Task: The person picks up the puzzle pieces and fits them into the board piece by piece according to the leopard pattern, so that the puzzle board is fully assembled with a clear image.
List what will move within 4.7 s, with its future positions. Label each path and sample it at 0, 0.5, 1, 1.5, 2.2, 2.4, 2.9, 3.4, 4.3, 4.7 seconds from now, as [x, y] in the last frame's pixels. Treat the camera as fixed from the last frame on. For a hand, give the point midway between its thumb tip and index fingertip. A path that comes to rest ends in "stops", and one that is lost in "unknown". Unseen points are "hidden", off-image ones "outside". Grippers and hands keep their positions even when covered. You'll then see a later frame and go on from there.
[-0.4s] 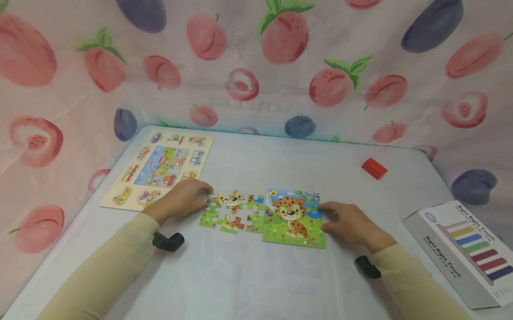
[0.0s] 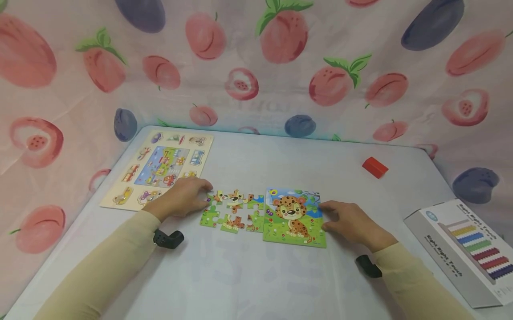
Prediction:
jigsaw piece with purple flowers: [216, 196] [220, 192] [239, 196] [256, 201] [270, 207] [272, 209] stops
left hand: [212, 196] [216, 192] [234, 196] [251, 201] [269, 209] [271, 210] [274, 212] stops

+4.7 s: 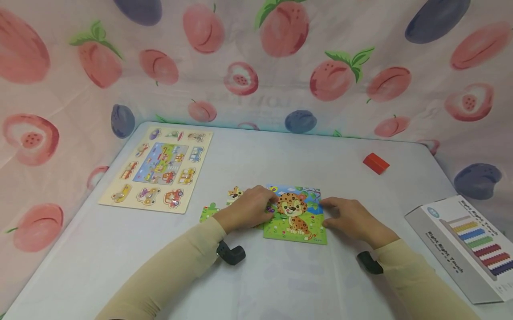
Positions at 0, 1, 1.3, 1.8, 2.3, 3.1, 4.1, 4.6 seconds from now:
left hand: [278, 207] [279, 209] [278, 209] [278, 209] [277, 206] [254, 197] [233, 197] [233, 197]

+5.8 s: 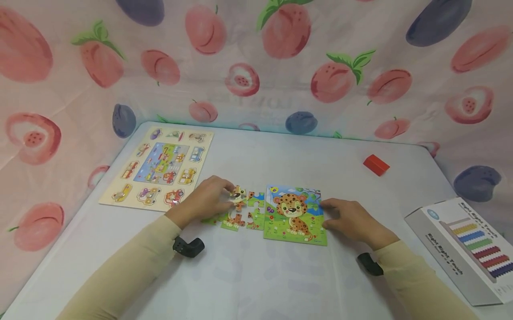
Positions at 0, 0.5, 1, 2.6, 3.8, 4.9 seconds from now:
jigsaw piece with leopard face: [239, 196] [253, 200] [264, 204] [292, 207] stops
left hand: [236, 199] [250, 203] [261, 205] [289, 209] [292, 211] [294, 212]

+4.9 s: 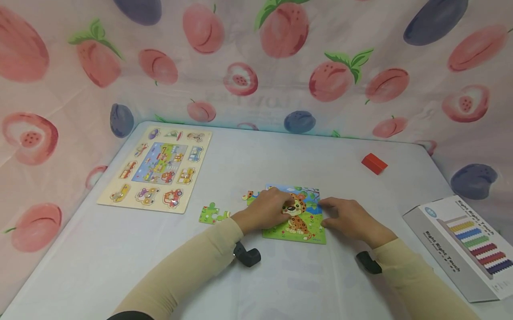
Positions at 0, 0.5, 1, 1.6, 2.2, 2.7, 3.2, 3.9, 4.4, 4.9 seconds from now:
jigsaw piece with blue pond: [249, 196] [249, 196] [249, 196] [249, 196] [249, 196] [256, 198] [256, 197] [256, 196] [257, 194] [267, 196]
left hand: [293, 211] [293, 211] [284, 206] [265, 201] [251, 197] [252, 196] [253, 197] [252, 196] [254, 193] [261, 198]

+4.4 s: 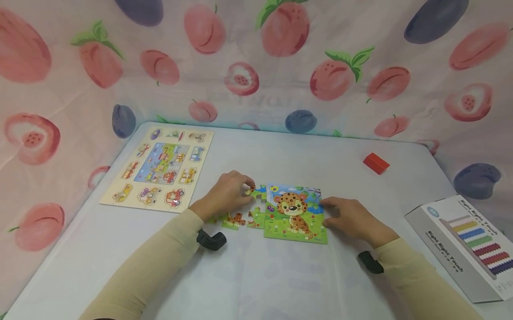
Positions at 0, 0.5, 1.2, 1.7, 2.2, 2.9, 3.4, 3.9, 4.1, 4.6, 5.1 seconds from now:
jigsaw piece with blue pond: [258, 193] [267, 195] [280, 200] [285, 202] [293, 203] [305, 206] [310, 207] [312, 208] stops
left hand: [255, 193] [262, 198] [274, 204] [281, 206] [287, 209] [297, 213] [301, 214] [305, 215] [306, 215] stops

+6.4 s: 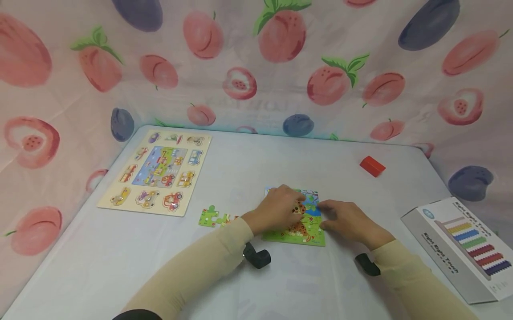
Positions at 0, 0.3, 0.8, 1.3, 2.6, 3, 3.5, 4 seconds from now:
green jigsaw piece with leopard tail: [254, 217] [254, 217] [254, 217] [254, 217] [258, 220] [259, 220] [260, 218] [271, 224]
left hand: [305, 208] [297, 205] [272, 203] [255, 210] [252, 220] [253, 220] [253, 218] [262, 223]

